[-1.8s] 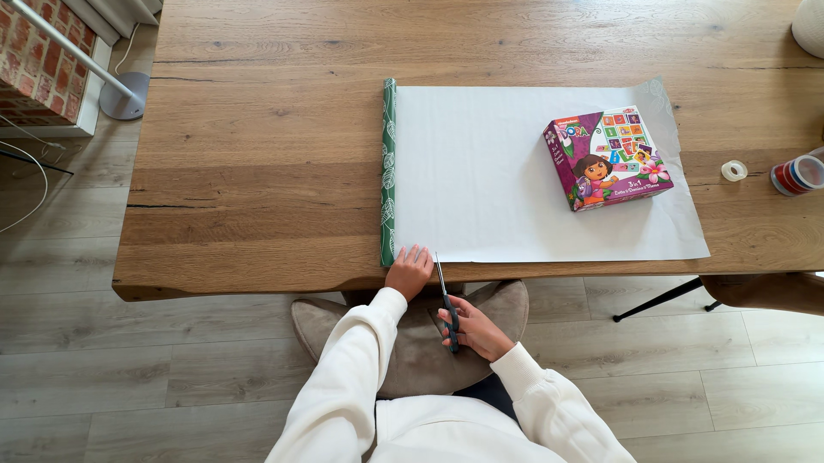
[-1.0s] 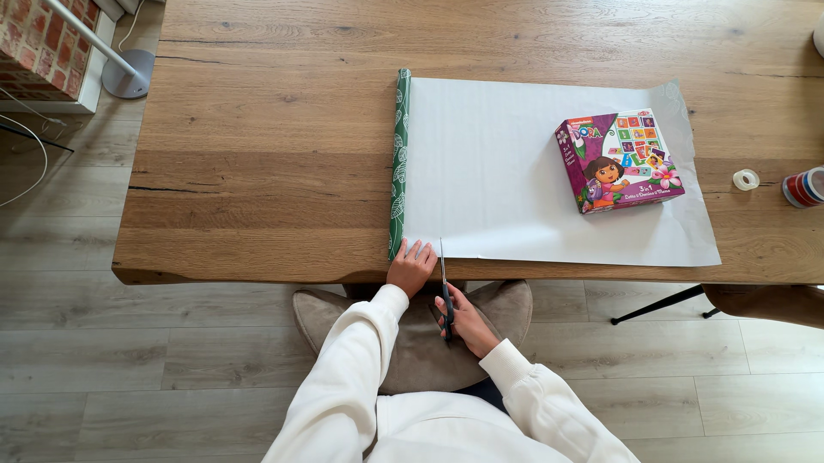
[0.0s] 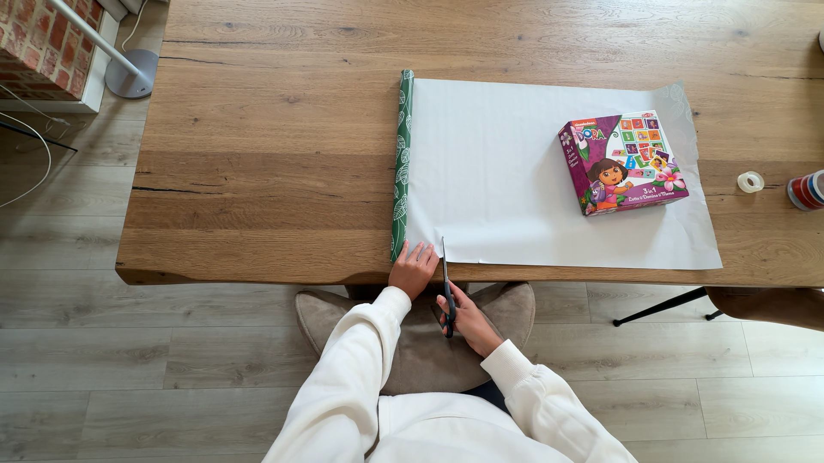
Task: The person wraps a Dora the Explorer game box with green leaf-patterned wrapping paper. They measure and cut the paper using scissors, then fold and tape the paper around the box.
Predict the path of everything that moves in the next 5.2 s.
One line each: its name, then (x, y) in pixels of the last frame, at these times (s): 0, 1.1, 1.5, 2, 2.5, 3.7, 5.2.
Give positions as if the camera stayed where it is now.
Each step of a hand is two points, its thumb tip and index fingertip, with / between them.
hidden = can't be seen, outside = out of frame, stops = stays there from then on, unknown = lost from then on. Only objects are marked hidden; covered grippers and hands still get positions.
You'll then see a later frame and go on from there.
black and teal scissors: (447, 291) (449, 281) (448, 276) (448, 267) (447, 263) (448, 242) (442, 234)
right hand: (438, 296)/(443, 279) (439, 289)/(443, 271) (438, 283)/(443, 268) (439, 272)/(441, 266) (440, 267)/(439, 272) (442, 245)/(439, 253) (435, 239)/(439, 236)

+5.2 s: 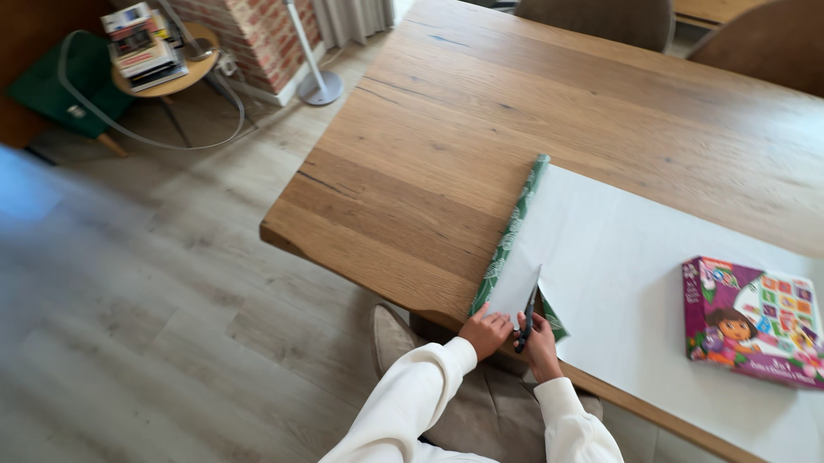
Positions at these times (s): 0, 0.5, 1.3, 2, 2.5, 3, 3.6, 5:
black and teal scissors: (529, 313) (521, 318) (537, 328) (539, 329) (522, 328) (523, 334) (528, 314) (527, 286)
left hand: (507, 329)/(508, 324) (499, 327)/(501, 322) (528, 337)/(530, 326) (523, 333)/(525, 323) (495, 328)/(496, 320) stops
right hand: (520, 314)/(525, 313) (514, 315)/(519, 310) (525, 341)/(533, 332) (530, 340)/(537, 329) (512, 339)/(517, 329) (519, 341)/(520, 334) (522, 319)/(523, 313) (523, 284)/(523, 284)

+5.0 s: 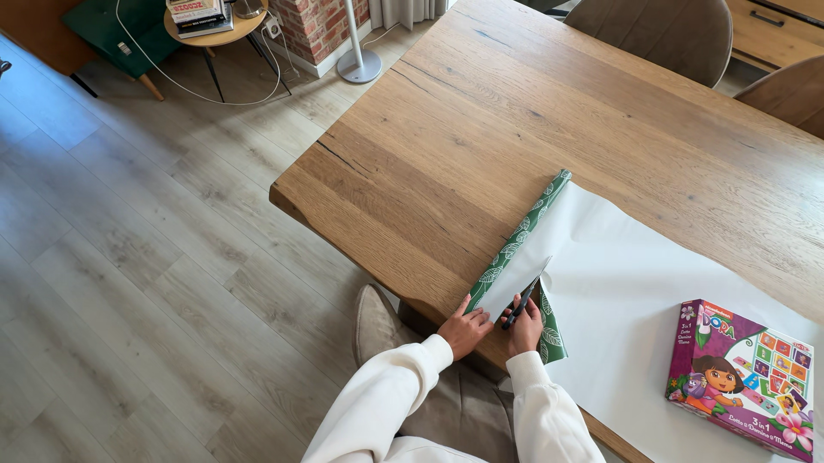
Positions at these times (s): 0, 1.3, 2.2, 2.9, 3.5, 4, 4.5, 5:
left hand: (483, 327)/(487, 322) (478, 338)/(479, 334) (477, 339)/(478, 331) (478, 347)/(481, 336) (480, 347)/(484, 333) (480, 336)/(478, 328) (473, 347)/(474, 332) (476, 340)/(478, 331)
right hand: (520, 294)/(520, 295) (519, 295)/(522, 291) (533, 325)/(534, 314) outside outside (494, 298)/(520, 290) (497, 298)/(525, 283) (515, 301)/(527, 291)

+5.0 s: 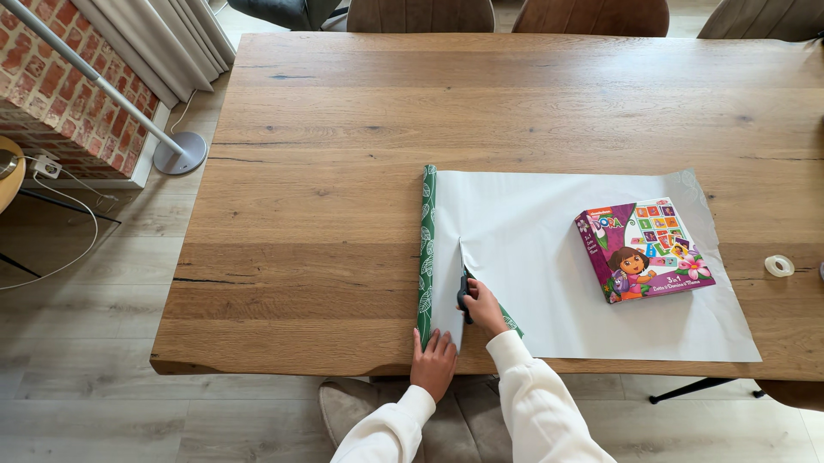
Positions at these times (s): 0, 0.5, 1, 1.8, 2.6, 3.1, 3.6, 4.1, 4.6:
black and teal scissors: (463, 283) (464, 276) (465, 273) (466, 258) (464, 242) (463, 234) (464, 224) (464, 222) (465, 214)
right hand: (462, 295)/(467, 279) (458, 282)/(462, 274) (457, 278)/(460, 270) (458, 260)/(460, 256) (457, 243)/(457, 242) (456, 235)/(456, 234) (457, 226)/(457, 225) (458, 224)/(458, 223) (460, 214)/(460, 215)

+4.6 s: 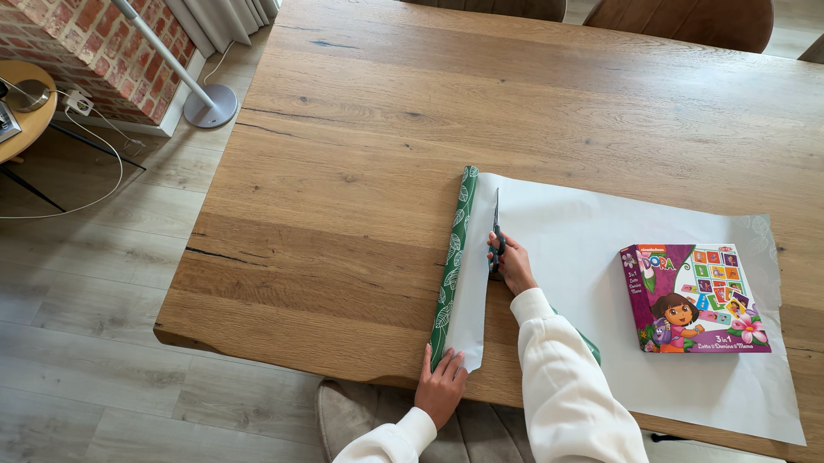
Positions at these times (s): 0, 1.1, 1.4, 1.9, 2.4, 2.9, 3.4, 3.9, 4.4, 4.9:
black and teal scissors: (496, 233) (498, 215) (497, 217) (528, 213) (587, 380) (596, 448) outside outside outside outside
left hand: (460, 376)/(457, 373) (462, 378)/(459, 371) (461, 378)/(459, 371) (463, 377)/(460, 365) (451, 372)/(451, 363) (421, 350)/(423, 336) (488, 399)/(486, 379) outside outside (704, 430)/(689, 386)
right hand: (491, 234)/(490, 232) (491, 216)/(493, 214) (489, 217)/(492, 213) (531, 223)/(523, 216) (582, 397)/(583, 367) outside/(586, 429) outside outside outside outside

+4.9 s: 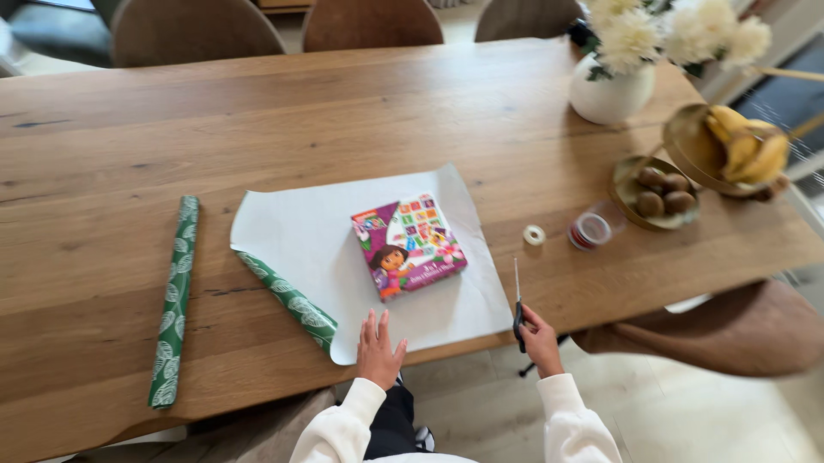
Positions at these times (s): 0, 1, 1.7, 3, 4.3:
black and teal scissors: (518, 309) (500, 246) stops
wrapping paper sheet, green with white back: (372, 260) (372, 260) (379, 264) (371, 276) (395, 265)
Dora the Explorer game box: (408, 246) (403, 250) (403, 243) (368, 254) (374, 250)
left hand: (404, 342)/(385, 311) (403, 284)/(367, 265) (353, 314)/(320, 294) (258, 310)/(256, 286) (370, 269)/(365, 241)
right hand: (516, 324)/(519, 304) (456, 249)/(452, 237) (440, 246)/(439, 229) (407, 265)/(414, 241) (401, 272)/(410, 242)

